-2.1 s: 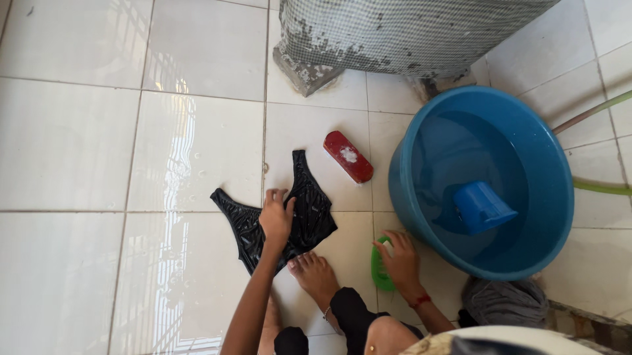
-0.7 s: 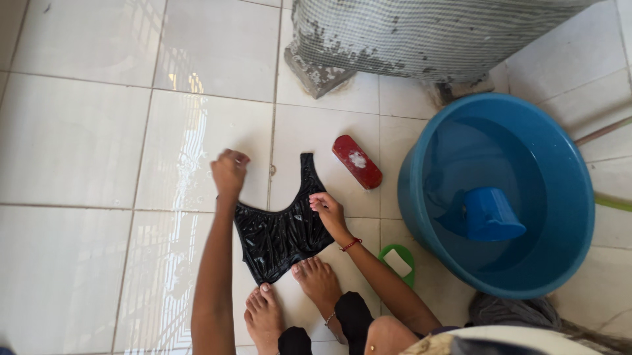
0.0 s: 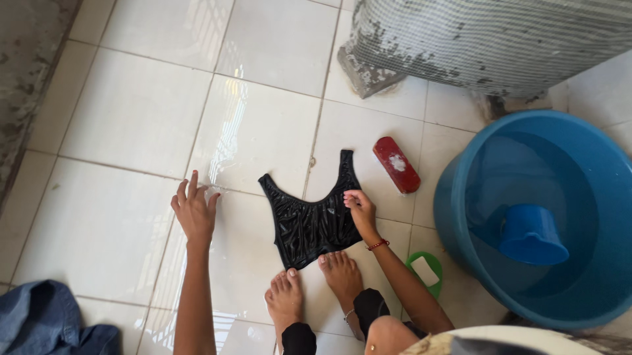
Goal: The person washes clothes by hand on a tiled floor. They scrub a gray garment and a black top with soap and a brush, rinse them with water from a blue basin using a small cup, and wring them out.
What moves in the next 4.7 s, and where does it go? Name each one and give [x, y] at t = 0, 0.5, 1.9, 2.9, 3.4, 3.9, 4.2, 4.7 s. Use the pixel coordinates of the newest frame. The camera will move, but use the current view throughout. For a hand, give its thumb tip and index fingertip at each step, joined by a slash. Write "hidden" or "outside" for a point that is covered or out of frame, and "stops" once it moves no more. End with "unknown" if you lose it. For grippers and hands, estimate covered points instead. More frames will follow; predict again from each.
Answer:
black top: [314, 225] [314, 225] [313, 224] [303, 222] [305, 223] [304, 213] [295, 214] [310, 219]
red scrub brush: [396, 165] [396, 165] [348, 235] [270, 174] [261, 173] [307, 155] [313, 210] [338, 142]
left hand: [217, 196]/[206, 189] [202, 210]/[201, 209] [342, 268]/[337, 245] [323, 274]/[323, 253] [322, 276]/[326, 252] [320, 270]/[323, 246] [328, 257]/[321, 235] [327, 252]/[322, 235]
right hand: [348, 196]/[346, 193] [348, 195]/[347, 193] [343, 254]/[333, 219] [270, 198]/[258, 184] [261, 191]/[248, 180] [301, 171]/[298, 152] [310, 204]/[303, 186] [323, 154]/[326, 135]

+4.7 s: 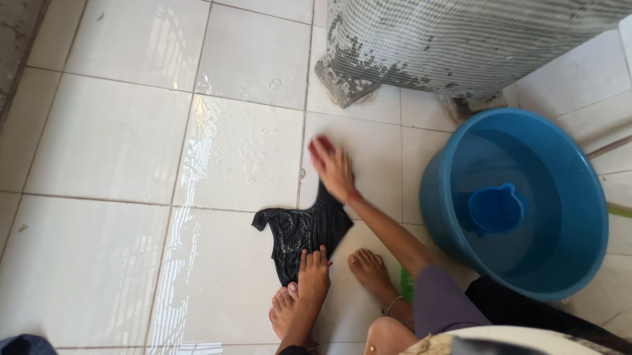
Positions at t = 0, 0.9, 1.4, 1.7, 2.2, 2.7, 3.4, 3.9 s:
black top: [307, 232] [305, 231] [309, 219] [318, 217] [325, 223] [316, 230] [322, 212] [296, 222]
red scrub brush: [323, 152] [320, 188] [344, 202] [358, 195] [351, 179] [329, 155] [341, 223] [336, 227]
left hand: [330, 262]/[322, 246] [328, 261]/[323, 249] [310, 245]/[302, 234] [311, 262]/[314, 250] [317, 271]/[321, 262] [323, 281]/[326, 275] [315, 241]/[310, 232] [311, 251]/[296, 254]
right hand: [310, 165]/[310, 147] [325, 206]/[319, 188] [338, 211]/[348, 196] [343, 207]/[346, 187] [336, 192]/[336, 175] [316, 157]/[320, 138] [338, 219]/[328, 204] [329, 230]/[327, 212]

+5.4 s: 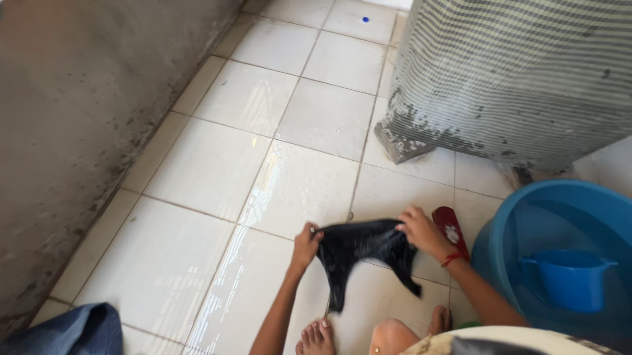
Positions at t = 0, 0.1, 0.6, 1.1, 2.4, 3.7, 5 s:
black top: [363, 243] [351, 213] [361, 263] [362, 263] [361, 250] [346, 260] [341, 273]
red scrub brush: [449, 231] [449, 231] [449, 231] [428, 233] [421, 227] [366, 315] [348, 263]
left hand: [321, 233]/[316, 228] [310, 219]/[305, 213] [318, 297]/[325, 293] [332, 298]/[341, 277] [336, 291]/[349, 277] [340, 262]/[343, 241] [344, 322]/[361, 303]
right hand: [397, 225]/[399, 219] [399, 208]/[397, 202] [410, 280]/[406, 260] [418, 243]/[440, 225] [416, 240]/[424, 225] [366, 332]/[375, 308] [362, 262]/[357, 245]

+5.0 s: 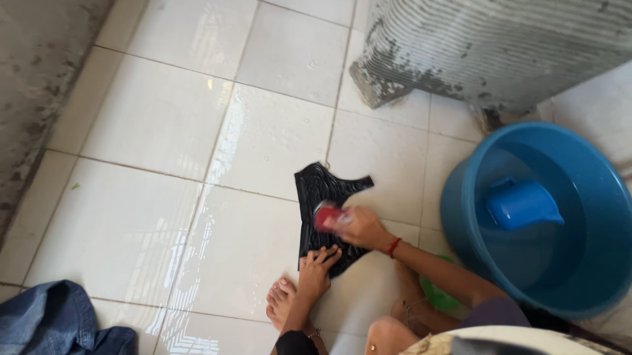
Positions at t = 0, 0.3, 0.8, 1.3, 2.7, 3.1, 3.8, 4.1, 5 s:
black top: [318, 225] [327, 217] [331, 223] [330, 231] [319, 251] [304, 249] [306, 246] [303, 248] [319, 242]
red scrub brush: [333, 219] [350, 178] [375, 188] [355, 200] [310, 142] [358, 246] [379, 213] [362, 256] [416, 198]
left hand: [324, 271]/[340, 251] [331, 262]/[341, 249] [316, 226]/[305, 220] [323, 203]/[325, 193] [313, 263]/[308, 244] [339, 286]/[340, 261] [303, 285]/[284, 277] [301, 289]/[284, 279] [325, 282]/[337, 271]
right hand: [340, 213]/[334, 196] [346, 195]/[349, 176] [362, 202]/[374, 181] [348, 215]/[357, 191] [303, 161]/[301, 141] [354, 262]/[350, 242] [372, 225]/[370, 208] [367, 251]/[366, 232] [395, 208]/[406, 189]

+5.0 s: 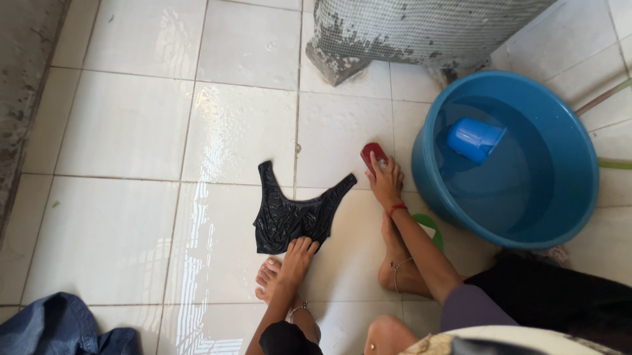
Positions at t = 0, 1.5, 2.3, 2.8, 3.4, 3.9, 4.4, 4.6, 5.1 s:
black top: [295, 219] [285, 195] [307, 213] [289, 209] [297, 222] [304, 218] [283, 165] [279, 165] [277, 162]
left hand: [307, 255]/[316, 243] [306, 208]/[307, 203] [295, 190]/[298, 186] [256, 195]/[256, 189] [254, 212]/[252, 222] [288, 219]/[294, 223] [245, 198]/[243, 178] [230, 175]/[236, 168] [224, 187]/[232, 177]
right hand: [363, 175]/[370, 154] [317, 216]/[312, 211] [316, 201]/[314, 196] [333, 206]/[329, 205] [325, 202]/[314, 208] [339, 231]/[344, 218] [317, 192]/[327, 166] [304, 187]/[318, 160] [302, 185]/[320, 159]

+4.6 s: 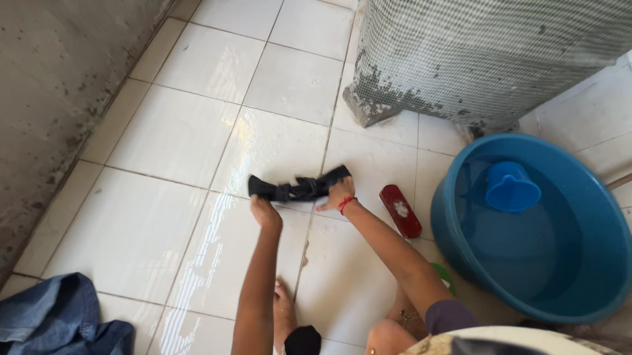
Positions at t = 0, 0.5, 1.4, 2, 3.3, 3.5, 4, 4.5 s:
black top: [299, 188] [297, 185] [299, 188] [299, 203] [304, 212] [306, 221] [305, 229] [316, 246]
left hand: [252, 189]/[259, 184] [244, 199]/[253, 191] [269, 212]/[258, 209] [264, 226]/[250, 219] [290, 200]/[302, 196] [297, 209]/[307, 206] [293, 206]/[301, 205] [293, 232]/[291, 225]
right hand: [318, 213]/[336, 190] [317, 210]/[338, 189] [347, 195]/[352, 182] [356, 200]/[360, 195] [310, 195]/[308, 200] [304, 197]/[300, 200] [311, 210]/[305, 213] [334, 211]/[333, 201]

